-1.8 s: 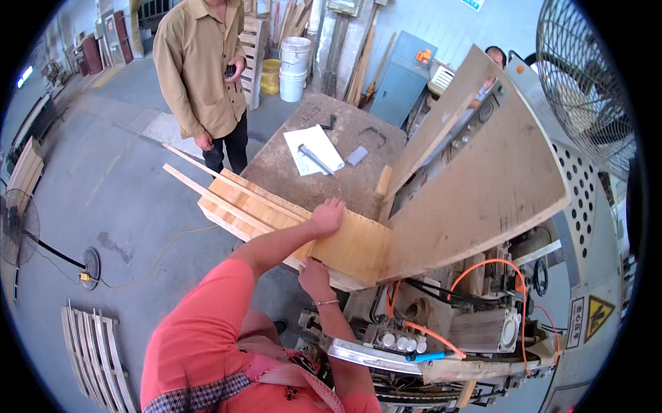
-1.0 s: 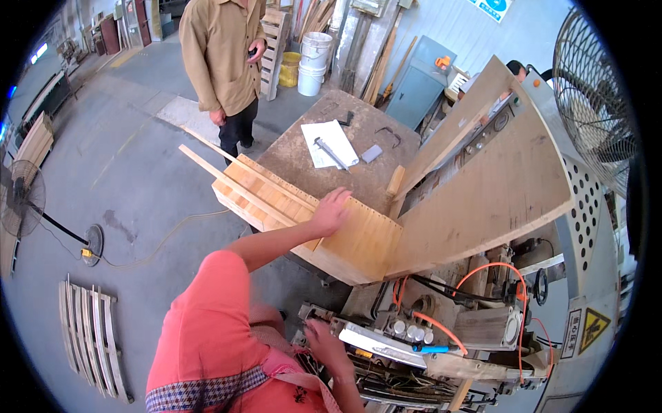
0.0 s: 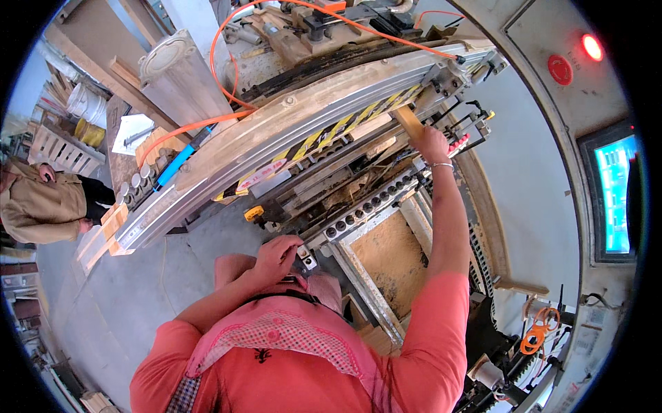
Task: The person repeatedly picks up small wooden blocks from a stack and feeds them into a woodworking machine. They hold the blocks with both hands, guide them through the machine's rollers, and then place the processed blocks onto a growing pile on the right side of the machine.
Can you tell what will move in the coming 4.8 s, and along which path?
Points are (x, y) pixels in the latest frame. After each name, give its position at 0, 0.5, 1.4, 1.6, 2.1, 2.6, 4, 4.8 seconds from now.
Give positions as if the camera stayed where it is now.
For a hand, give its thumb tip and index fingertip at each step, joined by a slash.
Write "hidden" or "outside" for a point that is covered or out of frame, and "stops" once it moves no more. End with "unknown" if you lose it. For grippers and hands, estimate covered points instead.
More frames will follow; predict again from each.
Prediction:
small wooden block: (412, 126) (439, 165) (411, 127) (408, 128) (408, 128) (407, 127) (403, 116) (407, 126)
left hand: (296, 248)/(299, 242) (302, 247)/(307, 242) (305, 251)/(308, 234) (306, 253)/(309, 234) (302, 254)/(307, 235) (303, 254)/(306, 233) (309, 251)/(310, 229) (311, 254)/(316, 231)
right hand: (411, 143)/(424, 136) (434, 181)/(437, 172) (414, 145)/(423, 141) (410, 146)/(421, 142) (407, 146)/(419, 142) (406, 143)/(418, 141) (403, 128)/(416, 130) (407, 141)/(421, 136)

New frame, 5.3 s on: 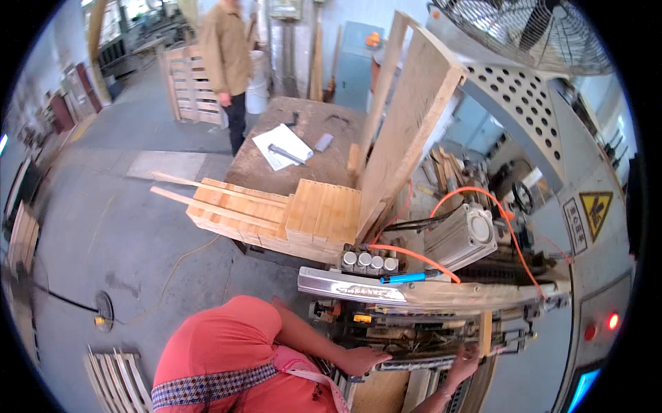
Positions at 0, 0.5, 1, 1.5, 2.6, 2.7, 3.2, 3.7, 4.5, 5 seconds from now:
small wooden block: (485, 332) (485, 332) (485, 332) (485, 332) (485, 332) (485, 332) (490, 328) (415, 352) (370, 352) (376, 354)
small wooden block: hidden hidden hidden hidden (480, 354) (486, 330) (491, 332) (443, 349) (483, 317) (484, 319)
left hand: (368, 364)/(389, 354) (362, 363)/(383, 356) (368, 351)/(389, 344) (368, 352)/(387, 346) (365, 359)/(385, 351) (364, 361)/(382, 349) (384, 364)/(399, 346) (416, 356)/(419, 354) (371, 355)/(371, 353) (377, 362)/(377, 354)
right hand: (462, 347)/(475, 345) outside unknown

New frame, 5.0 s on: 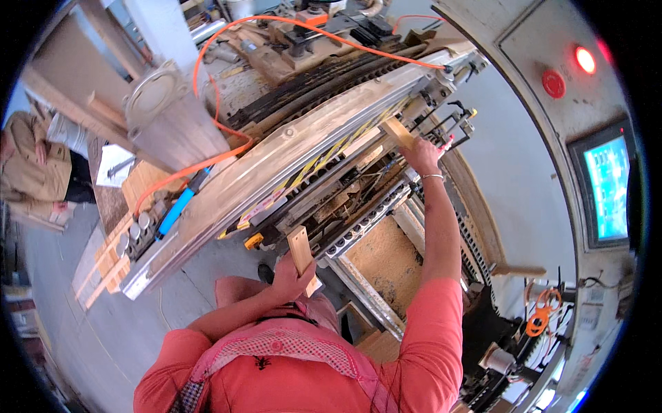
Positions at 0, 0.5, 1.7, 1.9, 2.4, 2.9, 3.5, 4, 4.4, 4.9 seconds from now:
small wooden block: (303, 259) (290, 260) (292, 257) (292, 256) (293, 259) (296, 258) (311, 244) (303, 250) (305, 264) (312, 266)
right hand: (400, 149)/(416, 147) (394, 147)/(407, 145) (393, 143)/(405, 141) (390, 141)/(403, 138) (391, 146)/(405, 141) (390, 140)/(400, 139) (398, 144)/(410, 136) (401, 142)/(411, 140) (395, 143)/(409, 138) (397, 147)/(408, 140)

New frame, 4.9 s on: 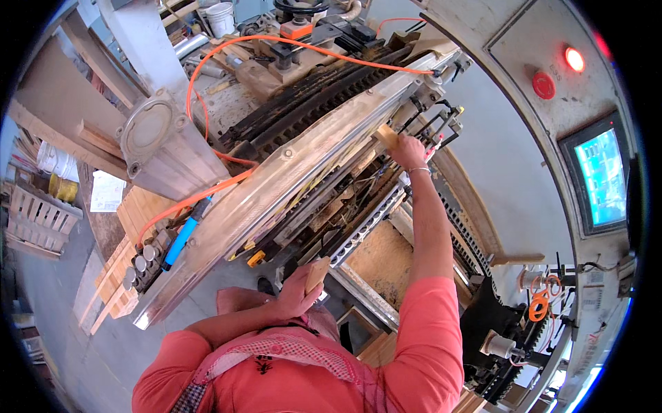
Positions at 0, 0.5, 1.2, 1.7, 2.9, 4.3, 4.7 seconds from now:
small wooden block: (316, 277) (321, 281) (322, 282) (322, 282) (326, 275) (131, 304) (130, 249)
small wooden block: (388, 137) (387, 137) (386, 136) (387, 137) (382, 138) (398, 163) (396, 160)
left hand: (321, 286)/(320, 270) (313, 284)/(311, 273) (309, 283)/(307, 272) (309, 283)/(307, 273) (311, 283)/(310, 274) (155, 287)/(151, 280) (150, 234)/(154, 235)
right hand: (388, 151)/(399, 144) (384, 149)/(395, 143) (385, 147)/(394, 142) (385, 147)/(393, 142) (381, 152)/(388, 147) (387, 183)/(400, 166) (393, 256)/(402, 244)

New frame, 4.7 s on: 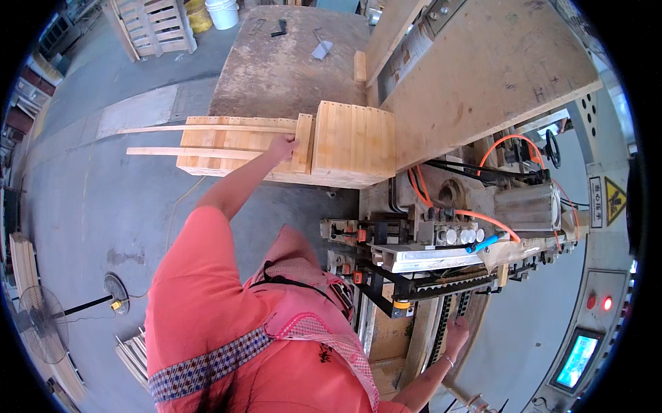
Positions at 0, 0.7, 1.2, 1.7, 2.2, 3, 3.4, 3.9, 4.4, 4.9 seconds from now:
small wooden block: (503, 275) (503, 275) (503, 275) (503, 275) (503, 275) (503, 275) (502, 249) (486, 287) (448, 285) (420, 292)
small wooden block: hidden hidden hidden hidden outside (494, 310) (500, 250) (484, 284) (500, 270) (495, 249)
left hand: (299, 142)/(299, 145) (299, 148)/(294, 153) (289, 150)/(284, 152) (299, 199)/(305, 192) (375, 264)/(379, 264) (411, 307)/(413, 310) (401, 296)/(402, 294) (452, 298)/(456, 284) (444, 287)/(446, 282) (416, 293)/(417, 293)
right hand: (450, 321)/(459, 318) (440, 327)/(448, 324) (435, 313)/(446, 309) (438, 328)/(445, 327) outside (488, 321)/(494, 323) (495, 259)/(498, 258) (475, 304)/(482, 297) (491, 286)/(499, 284) (489, 261)/(495, 262)

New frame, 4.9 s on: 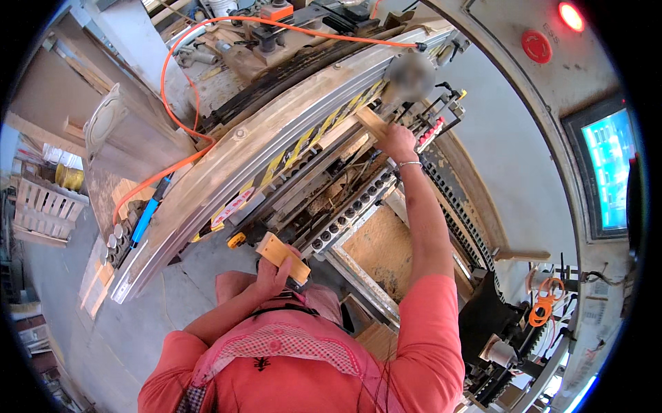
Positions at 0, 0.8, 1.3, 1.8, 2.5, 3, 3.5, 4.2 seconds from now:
small wooden block: (282, 258) (285, 261) (285, 261) (286, 261) (288, 259) (295, 262) (303, 260) (300, 265)
small wooden block: (373, 125) (372, 121) (371, 121) (370, 120) (373, 119) (380, 120) (390, 120) (382, 119)
left hand: (288, 259)/(294, 257) (289, 265)/(290, 253) (289, 264)/(290, 254) (290, 264)/(291, 252) (297, 263)/(296, 250) (310, 268)/(308, 250) (315, 273)/(311, 261) (312, 272)/(311, 257)
right hand: (378, 143)/(389, 136) (373, 136)/(386, 134) (371, 134)/(384, 132) (374, 131)/(383, 132) (371, 131)/(386, 126) (376, 128)/(391, 123) (382, 129)/(399, 122) (374, 128)/(390, 125)

